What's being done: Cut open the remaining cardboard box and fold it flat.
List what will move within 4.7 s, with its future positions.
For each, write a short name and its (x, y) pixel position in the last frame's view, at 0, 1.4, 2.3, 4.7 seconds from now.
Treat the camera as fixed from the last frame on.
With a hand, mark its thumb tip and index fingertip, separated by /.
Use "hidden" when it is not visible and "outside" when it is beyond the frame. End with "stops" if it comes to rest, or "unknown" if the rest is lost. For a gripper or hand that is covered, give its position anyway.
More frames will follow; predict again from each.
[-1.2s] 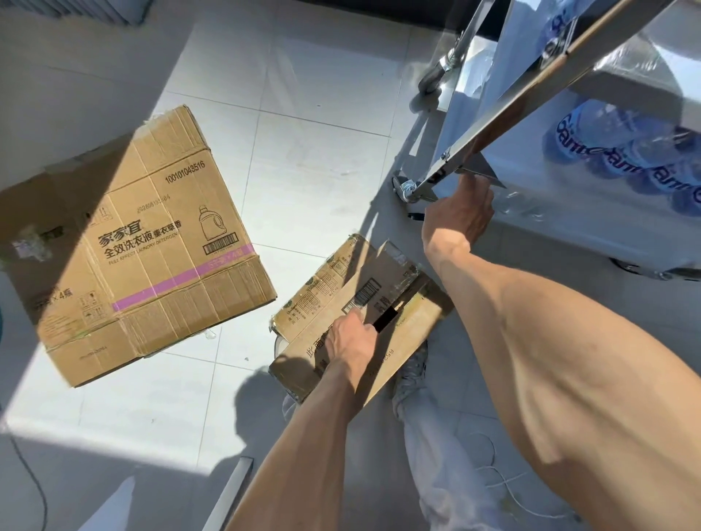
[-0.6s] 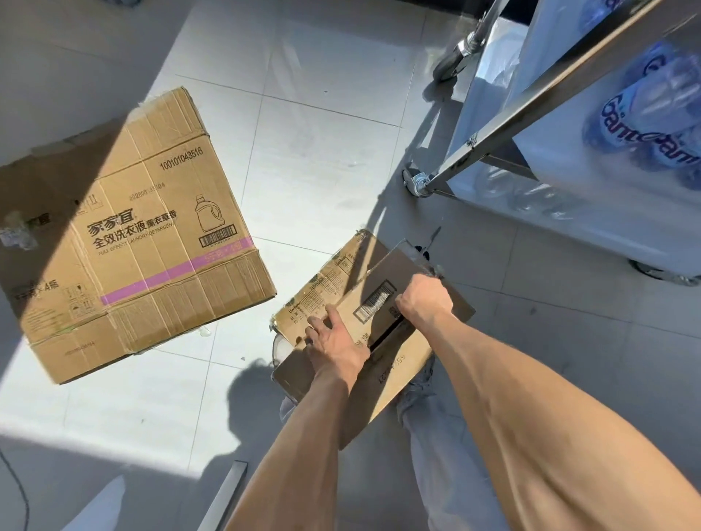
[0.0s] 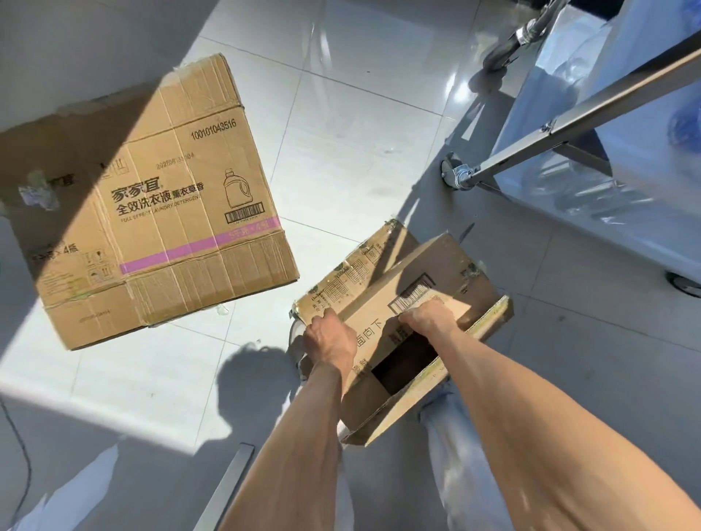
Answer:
CLEAR shampoo cardboard box: (396, 326) (249, 203) (294, 197) (92, 237)
left hand: (338, 327)/(331, 316) (216, 303)/(216, 306) (270, 296)/(288, 289) (151, 313)/(145, 310)
right hand: (411, 314)/(417, 320) (320, 252)/(346, 249) (304, 191)/(326, 145) (150, 189)/(150, 170)

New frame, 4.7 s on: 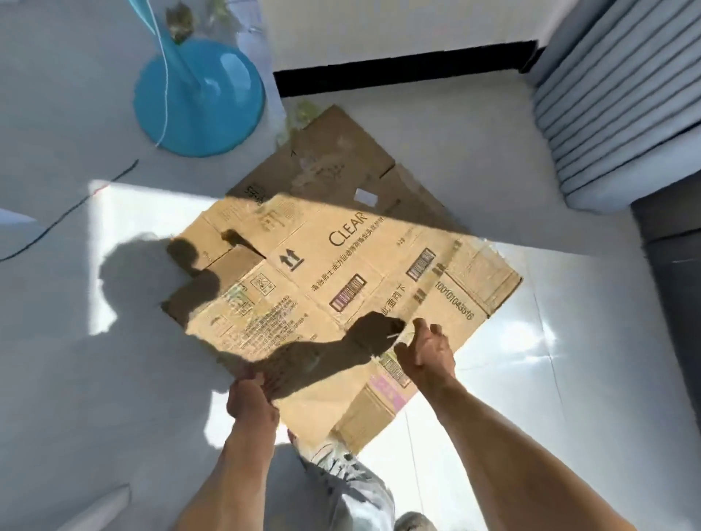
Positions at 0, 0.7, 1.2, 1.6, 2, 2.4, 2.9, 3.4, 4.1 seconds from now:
CLEAR shampoo cardboard box: (318, 290) (350, 249) (355, 243) (352, 247) (354, 247) (373, 218) (420, 129) (432, 125) (408, 158)
flattened detergent box with purple stripe: (345, 274) (345, 274) (345, 274) (347, 252) (350, 258) (379, 231) (431, 159) (447, 145) (428, 176)
left hand: (260, 377)/(262, 372) (241, 234)/(241, 228) (275, 198)/(265, 192) (279, 202)/(249, 186) (268, 199)/(221, 197) (247, 183)/(206, 217) (279, 126)/(244, 173) (319, 148)/(293, 180) (388, 186)/(361, 175)
right hand: (401, 345)/(416, 326) (435, 297)/(458, 287) (407, 289)/(426, 314) (426, 307)/(453, 347) (438, 305)/(469, 351) (506, 256)/(541, 298) (575, 165)/(630, 170) (545, 119)/(603, 117) (471, 192)/(501, 173)

